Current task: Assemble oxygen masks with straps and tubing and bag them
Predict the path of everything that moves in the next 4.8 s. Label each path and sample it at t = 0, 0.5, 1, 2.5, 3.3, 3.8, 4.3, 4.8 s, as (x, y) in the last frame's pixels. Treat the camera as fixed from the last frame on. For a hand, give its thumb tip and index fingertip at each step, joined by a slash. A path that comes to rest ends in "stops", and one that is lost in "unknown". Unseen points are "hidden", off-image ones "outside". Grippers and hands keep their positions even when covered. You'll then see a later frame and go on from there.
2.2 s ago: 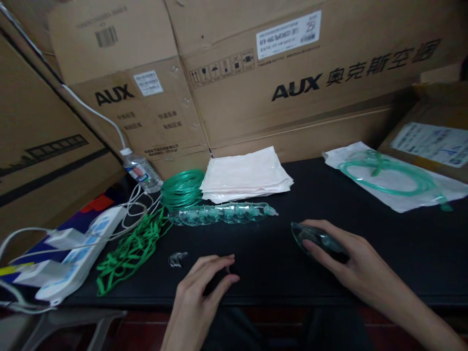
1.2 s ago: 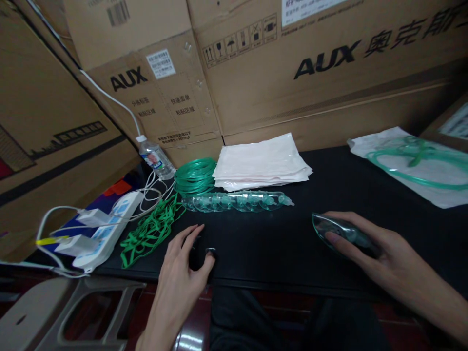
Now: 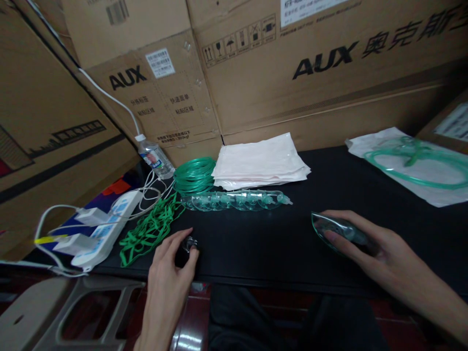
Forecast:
clear green oxygen mask: (339, 233) (332, 231) (330, 229) (287, 198) (280, 201) (287, 200) stops
left hand: (194, 245)/(193, 231) (194, 238)/(191, 232) (234, 234)/(232, 225) (284, 213)/(293, 214) (255, 198)/(265, 189) (224, 232)/(229, 217) (173, 256)/(175, 243) (174, 245)/(180, 236)
right hand: (323, 232)/(316, 222) (321, 232)/(314, 219) (320, 240)/(314, 214) (286, 195)/(277, 187) (280, 198)/(273, 189) (300, 200)/(290, 192) (199, 239)/(193, 232) (200, 238)/(192, 242)

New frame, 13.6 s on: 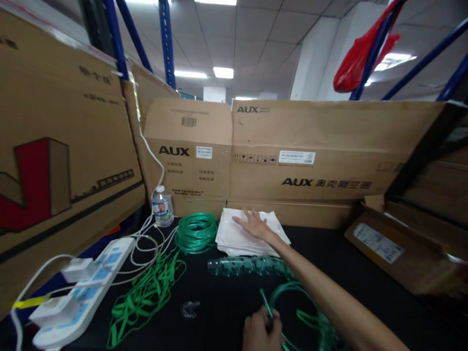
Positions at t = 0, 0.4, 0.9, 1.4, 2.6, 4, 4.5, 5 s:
coiled green tube: (292, 312) (294, 320) (290, 310) (292, 309) (294, 314) (238, 232) (201, 227) (204, 227)
clear green oxygen mask: (326, 329) (326, 329) (328, 328) (330, 341) hidden hidden hidden (375, 327)
green elastic strap: (309, 320) (309, 320) (316, 324) (316, 324) outside hidden hidden (353, 304)
left hand: (277, 312)/(280, 315) (274, 314)/(270, 310) (310, 344)/(313, 343) (314, 339)/(314, 340) outside (236, 216)/(226, 231) (210, 225)/(208, 219) (215, 222)/(209, 220)
right hand: (239, 221)/(243, 212) (335, 289)/(328, 291) (327, 324)/(313, 305) (337, 344)/(310, 315) outside unknown

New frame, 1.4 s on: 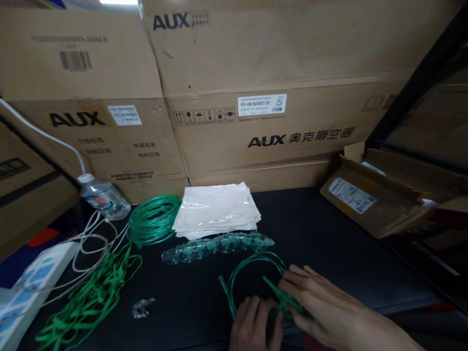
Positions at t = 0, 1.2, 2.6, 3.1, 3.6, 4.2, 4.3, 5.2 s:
coiled green tube: (256, 283) (258, 288) (164, 231) (154, 217) stops
clear green oxygen mask: (292, 302) hidden hidden hidden (335, 280) (257, 302) (253, 302) (257, 295)
green elastic strap: (278, 293) (289, 322) hidden hidden (317, 267) (255, 292) (248, 294) (220, 304)
left hand: (273, 312)/(275, 309) (269, 334)/(281, 329) (151, 213)/(148, 232) (167, 212)/(164, 206) (170, 209)/(165, 207) (236, 315)/(241, 297) (242, 321)/(242, 302) (223, 321)/(229, 316)
right hand: (295, 313)/(271, 290) (308, 340)/(283, 329) unknown

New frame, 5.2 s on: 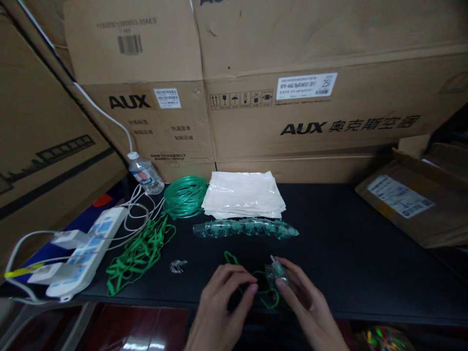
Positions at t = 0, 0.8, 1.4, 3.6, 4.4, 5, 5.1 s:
clear green oxygen mask: (278, 276) (270, 278) (278, 266) hidden (276, 263) (273, 265) (267, 262)
green elastic strap: (245, 275) (255, 268) (259, 280) (185, 300) (144, 255) hidden hidden
left hand: (251, 288)/(255, 285) (262, 279)/(268, 288) (257, 304)/(262, 323) (162, 271)/(163, 286) (145, 255)/(150, 245) (270, 267)/(268, 275) (264, 260)/(263, 271)
right hand: (279, 278)/(273, 260) (277, 287)/(269, 274) (292, 269)/(286, 270) unknown

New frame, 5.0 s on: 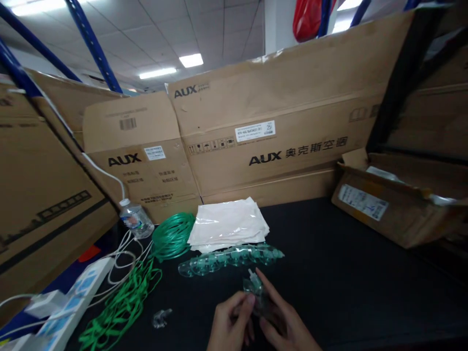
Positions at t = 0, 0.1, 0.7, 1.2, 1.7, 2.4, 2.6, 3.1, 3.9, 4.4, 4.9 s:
clear green oxygen mask: (258, 293) (253, 291) (245, 304) (246, 304) (249, 296) (252, 300) (253, 300) (253, 304) (255, 302) (254, 298) (257, 303)
small metal nose clip: hidden (259, 306) (239, 304) (238, 303) (240, 301) (242, 306) (243, 307) (244, 307) (246, 298) stops
left hand: (253, 295)/(259, 310) (246, 288)/(254, 306) (234, 286)/(242, 289) (243, 310)/(243, 299) (237, 299)/(239, 301) (245, 310)/(244, 306) (245, 312)/(246, 302) (242, 311)/(244, 305) (242, 309)/(246, 307) (245, 309)/(249, 313) (247, 304)/(252, 307)
right hand: (262, 315)/(254, 272) (263, 320)/(255, 276) (253, 312)/(243, 297) (251, 311)/(242, 299) (253, 309)/(246, 290) (252, 313)/(244, 292) (253, 312)/(244, 291) (252, 312)/(243, 294) (252, 304)/(246, 294) stops

